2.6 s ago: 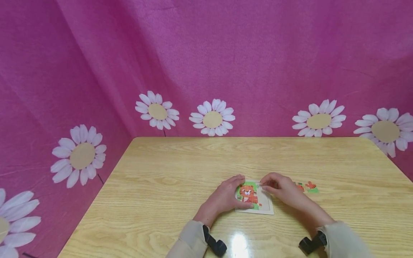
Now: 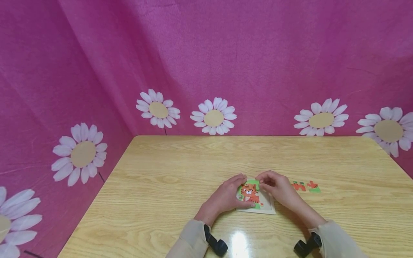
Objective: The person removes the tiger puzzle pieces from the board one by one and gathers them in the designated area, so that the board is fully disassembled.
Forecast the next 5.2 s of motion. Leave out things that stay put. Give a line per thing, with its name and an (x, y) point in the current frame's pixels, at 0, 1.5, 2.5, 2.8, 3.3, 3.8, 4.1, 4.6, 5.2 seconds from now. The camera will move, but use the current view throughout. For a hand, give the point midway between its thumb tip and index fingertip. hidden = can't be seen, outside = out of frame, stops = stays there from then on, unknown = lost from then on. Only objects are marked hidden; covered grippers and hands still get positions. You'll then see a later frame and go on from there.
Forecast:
green and orange tiger-head puzzle piece: (252, 185) (275, 192) (285, 196) (287, 197) (288, 199) stops
right hand: (259, 179) (279, 185) (289, 191) stops

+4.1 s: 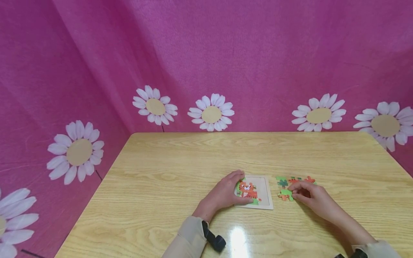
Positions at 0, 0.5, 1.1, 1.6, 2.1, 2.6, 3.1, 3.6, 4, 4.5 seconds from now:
right hand: (289, 189) (288, 189) (287, 189) (273, 187) (260, 186) (253, 185) stops

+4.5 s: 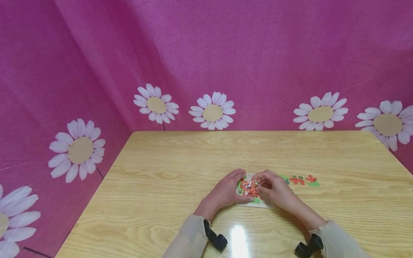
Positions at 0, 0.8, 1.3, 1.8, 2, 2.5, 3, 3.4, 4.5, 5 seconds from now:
orange tiger-face puzzle piece: (253, 188) (264, 188) (272, 189) (283, 191) (287, 191) (295, 192) (301, 192) (305, 193) stops
right hand: (255, 182) (265, 181) (273, 182) (283, 184) (287, 184) (295, 184) (302, 185) (305, 185) stops

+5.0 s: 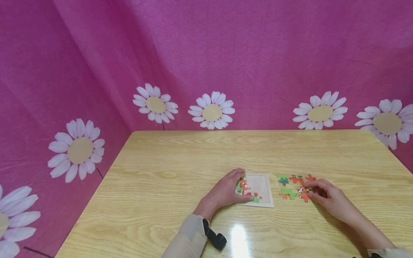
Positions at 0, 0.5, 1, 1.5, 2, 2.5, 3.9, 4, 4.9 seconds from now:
right hand: (303, 187) (303, 185) (296, 184) (286, 186) (272, 187) (259, 191) (254, 193) (255, 193) (256, 189)

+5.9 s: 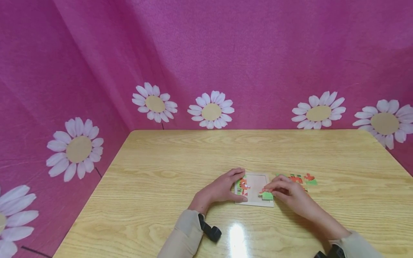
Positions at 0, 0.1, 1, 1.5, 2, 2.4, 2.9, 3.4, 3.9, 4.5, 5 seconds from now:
green puzzle piece with tiger paws: (267, 194) (269, 194) (284, 193) (293, 192) (301, 193) (308, 192) (315, 192) (319, 192) stops
right hand: (267, 188) (268, 187) (283, 187) (293, 186) (301, 186) (307, 185) (313, 185) stops

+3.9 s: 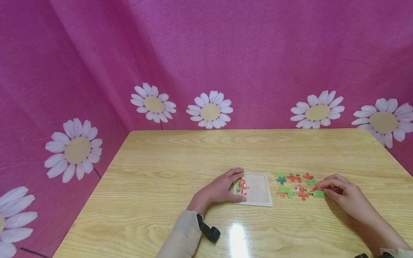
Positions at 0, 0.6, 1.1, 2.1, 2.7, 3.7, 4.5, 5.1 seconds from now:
right hand: (317, 185) (315, 184) (314, 185) (306, 182) (279, 181) (248, 178) (245, 178) (244, 174)

